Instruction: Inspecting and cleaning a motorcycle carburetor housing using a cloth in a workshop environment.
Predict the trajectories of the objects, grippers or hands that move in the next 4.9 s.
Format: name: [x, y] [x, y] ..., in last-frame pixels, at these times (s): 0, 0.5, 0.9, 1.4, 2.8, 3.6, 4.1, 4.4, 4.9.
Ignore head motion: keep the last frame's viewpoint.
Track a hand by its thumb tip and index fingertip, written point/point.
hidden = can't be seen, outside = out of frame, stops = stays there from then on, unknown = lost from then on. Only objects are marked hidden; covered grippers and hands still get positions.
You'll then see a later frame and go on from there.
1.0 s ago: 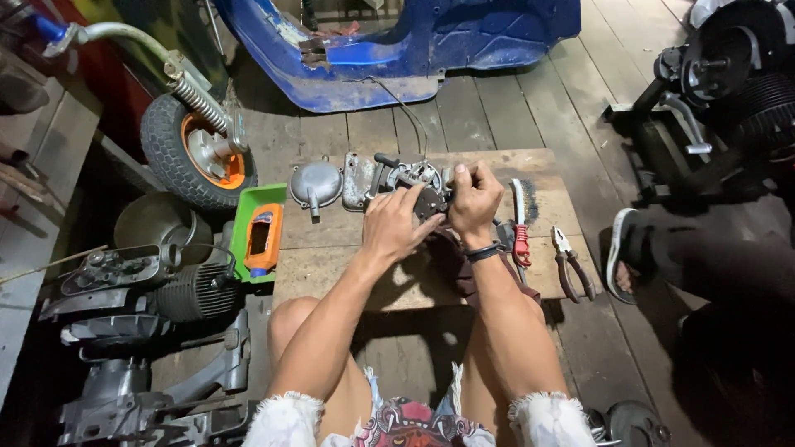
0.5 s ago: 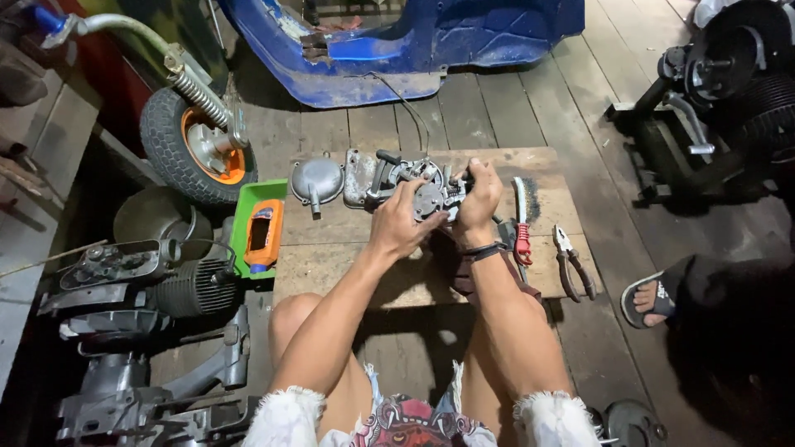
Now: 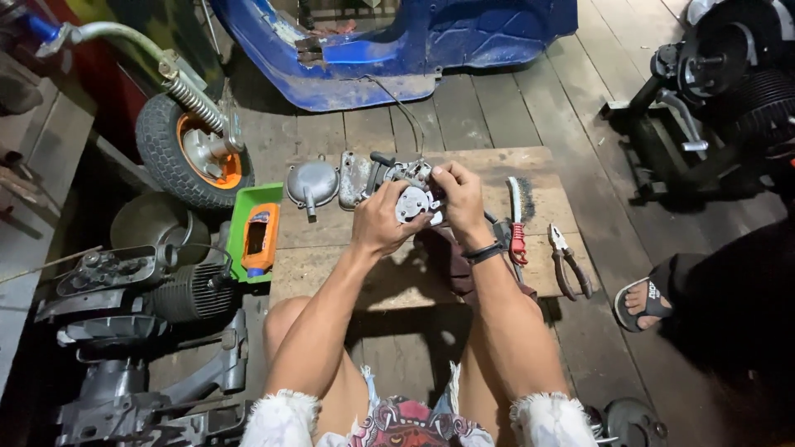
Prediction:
left hand: [431, 217]/[410, 188] [434, 217]/[411, 189] [431, 215]/[409, 188] [428, 216]/[404, 186] [427, 218]/[402, 179] [428, 211]/[404, 174] [429, 213]/[405, 175] [425, 213]/[399, 175] [431, 219]/[408, 179]
right hand: [431, 168]/[429, 182] [436, 166]/[435, 183] [420, 178]/[424, 183] [419, 193]/[421, 193] [413, 189]/[418, 189] [419, 179]/[427, 181] [431, 172]/[433, 180] [438, 175]/[421, 178] [430, 175]/[426, 179]

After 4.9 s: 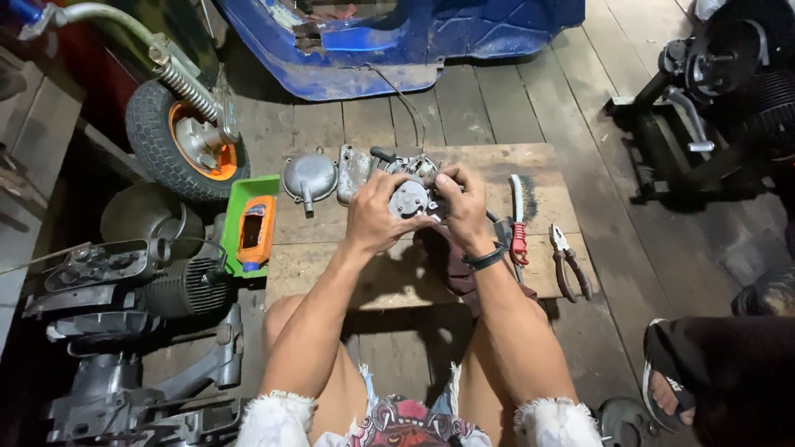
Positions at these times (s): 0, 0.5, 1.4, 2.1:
right hand: [435, 176]/[430, 179] [434, 172]/[437, 172] [451, 160]/[448, 175] [456, 164]/[448, 180]

